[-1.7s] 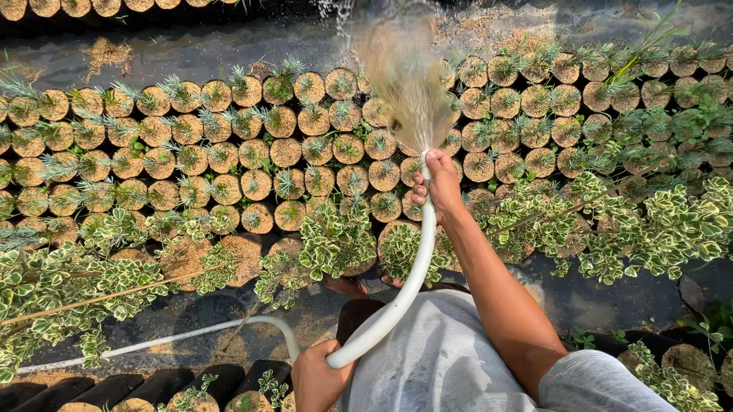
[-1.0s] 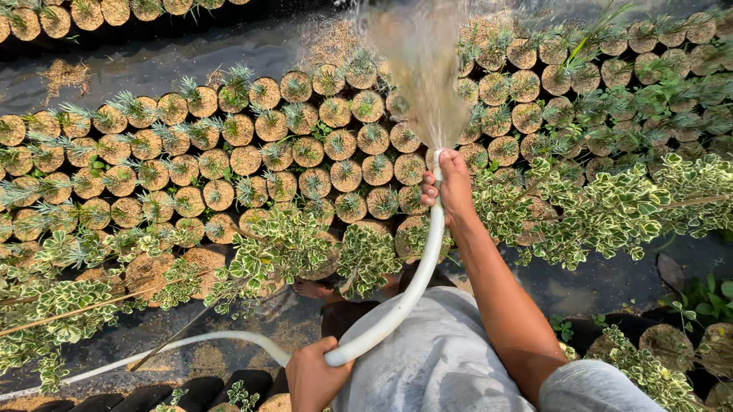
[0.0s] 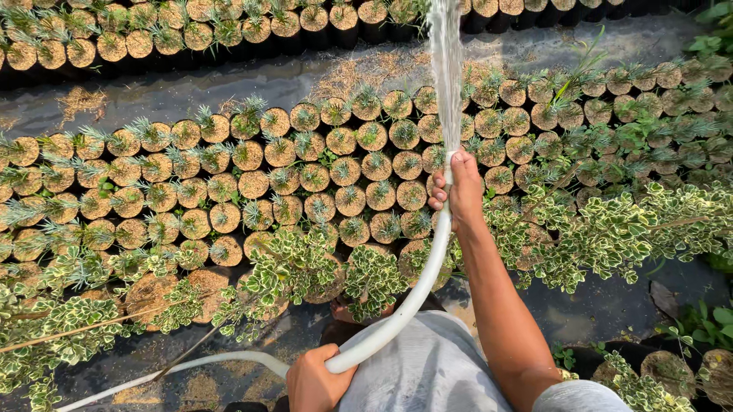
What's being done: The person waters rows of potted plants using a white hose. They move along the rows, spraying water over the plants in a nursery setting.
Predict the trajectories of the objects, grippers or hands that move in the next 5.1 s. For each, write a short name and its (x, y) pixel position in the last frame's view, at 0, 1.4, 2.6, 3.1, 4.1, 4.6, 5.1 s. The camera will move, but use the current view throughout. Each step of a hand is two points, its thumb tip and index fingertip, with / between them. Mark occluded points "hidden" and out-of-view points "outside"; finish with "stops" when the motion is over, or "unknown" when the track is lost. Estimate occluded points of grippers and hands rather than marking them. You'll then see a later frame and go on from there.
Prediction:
white garden hose: (419, 294) (403, 294) (402, 302) (396, 309) (439, 312) (446, 313) (448, 315)
left hand: (354, 361)/(341, 363) (341, 358)/(328, 356) (338, 366)/(325, 365) (330, 374)/(319, 371) (365, 355)/(352, 353) stops
right hand: (458, 155)/(451, 155) (448, 151)/(442, 153) (444, 159)/(438, 160) (439, 167)/(433, 170) (521, 180)/(513, 179) (529, 188)/(522, 187) (527, 187)/(520, 189)

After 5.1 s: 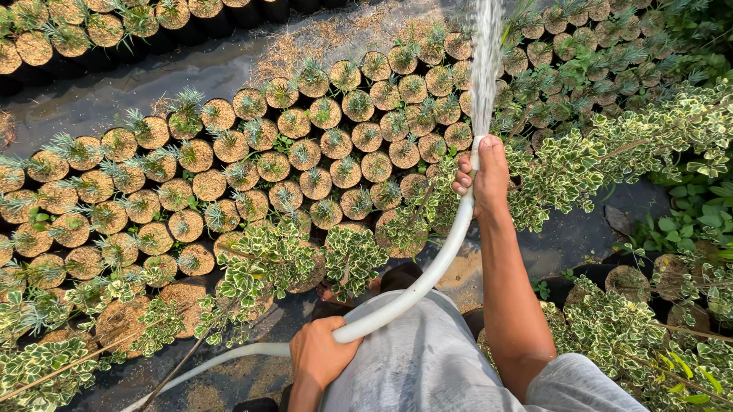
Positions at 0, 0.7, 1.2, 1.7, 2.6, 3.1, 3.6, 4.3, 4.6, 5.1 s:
white garden hose: (431, 279) (431, 281) (431, 281) (434, 279) (453, 284) (452, 285) (451, 284) (444, 282) (439, 283) (436, 284)
right hand: (486, 140)/(479, 143) (487, 140)/(480, 143) (487, 141)/(479, 142) (511, 148)/(502, 149) (549, 155)/(538, 151) (547, 154)/(534, 151) (545, 155)/(534, 152) (529, 172)/(522, 168) (521, 173)/(515, 168) (513, 168)/(505, 166)

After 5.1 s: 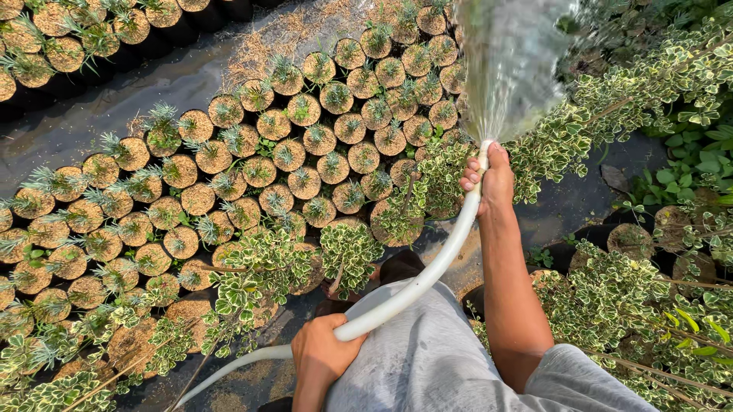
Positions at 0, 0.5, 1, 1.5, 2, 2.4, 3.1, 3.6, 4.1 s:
white garden hose: (431, 275) (423, 278) (425, 279) (426, 281) (431, 280) (438, 279) (446, 285) (439, 289) (420, 290)
left hand: (367, 331)/(352, 334) (361, 339)/(347, 341) (362, 340)/(348, 345) (364, 340)/(349, 347) (362, 337)/(349, 340) (364, 336)/(351, 337) (363, 339)/(345, 343) (351, 345)/(335, 348) (342, 355)/(329, 356)
right hand: (496, 146)/(489, 144) (473, 142)/(467, 142) (474, 142)/(467, 143) (476, 144)/(471, 143) (504, 152)/(499, 152) (524, 156)/(517, 152) (544, 176)/(536, 171) (533, 185)/(524, 180) (495, 175)/(488, 172)

